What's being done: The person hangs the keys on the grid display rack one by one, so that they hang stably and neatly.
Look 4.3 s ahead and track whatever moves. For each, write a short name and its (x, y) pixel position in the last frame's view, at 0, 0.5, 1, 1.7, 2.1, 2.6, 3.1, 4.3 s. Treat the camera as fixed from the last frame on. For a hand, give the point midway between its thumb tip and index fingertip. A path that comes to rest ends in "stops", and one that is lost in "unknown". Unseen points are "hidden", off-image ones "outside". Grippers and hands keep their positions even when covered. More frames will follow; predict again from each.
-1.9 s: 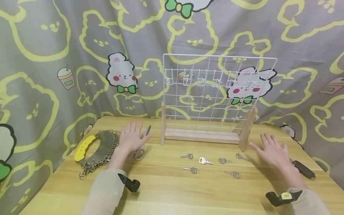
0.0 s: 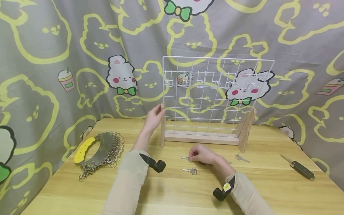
small silver key with ring: (187, 158) (193, 149) (188, 114) (169, 92) (170, 91) (166, 92) stops
right hand: (190, 160) (192, 145) (189, 110) (171, 85) (170, 81) (168, 83) (176, 100) (197, 171)

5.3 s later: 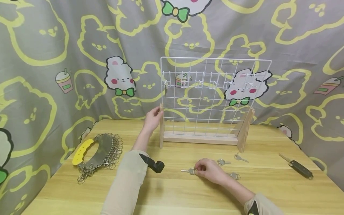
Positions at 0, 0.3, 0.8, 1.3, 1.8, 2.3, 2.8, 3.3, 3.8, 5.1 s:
silver key with ring: (189, 171) (188, 172) (191, 171) (197, 143) (192, 118) (186, 97) (186, 93) stops
right hand: (196, 173) (195, 173) (197, 167) (199, 141) (193, 112) (187, 92) (186, 83) (187, 84) (188, 91) (202, 163)

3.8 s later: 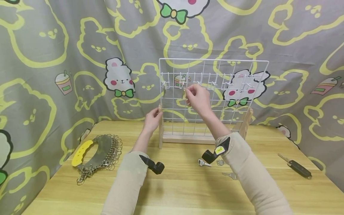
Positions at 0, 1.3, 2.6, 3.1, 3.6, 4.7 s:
shiny square-headed key: (203, 163) (201, 163) (200, 159) (201, 159) (204, 154) (206, 116)
right hand: (187, 91) (201, 163) (202, 162) (202, 159) (208, 149) (206, 110)

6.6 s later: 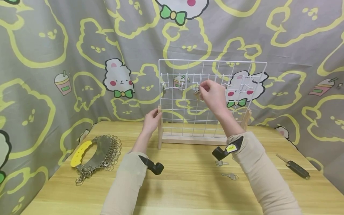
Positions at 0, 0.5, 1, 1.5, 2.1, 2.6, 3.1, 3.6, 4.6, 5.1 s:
silver key with ring: (221, 163) (221, 163) (221, 163) (221, 163) (221, 163) (219, 166) (219, 166) (220, 167) (220, 130) (219, 106)
right hand: (201, 86) (206, 93) (219, 126) (225, 150) (222, 162) (220, 163) (220, 165) (219, 165) (222, 124) (220, 100)

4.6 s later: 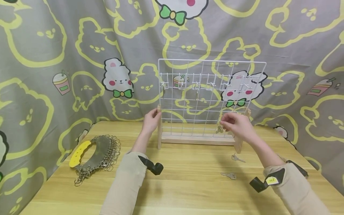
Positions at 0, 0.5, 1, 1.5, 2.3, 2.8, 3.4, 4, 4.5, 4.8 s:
silver key with ring: (219, 130) (219, 106) (216, 92) (214, 92) (211, 95) stops
slim silver key with ring: (237, 158) (237, 158) (237, 158) (237, 158) (237, 158) (237, 158) (237, 158) (235, 158) (236, 153) (233, 150)
right hand: (222, 123) (220, 100) (219, 86) (218, 86) (217, 98) (225, 127) (238, 149) (237, 155) (237, 150) (236, 144)

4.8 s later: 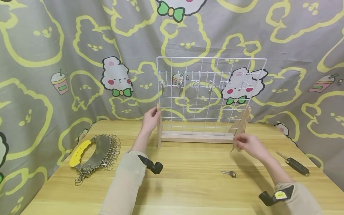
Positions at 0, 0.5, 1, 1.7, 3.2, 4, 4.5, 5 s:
slim silver key with ring: (233, 148) (234, 134) (238, 118) (236, 96) (227, 92) (224, 92) stops
right hand: (237, 142) (237, 129) (240, 111) (238, 88) (232, 91) (230, 134) (235, 161) (234, 175)

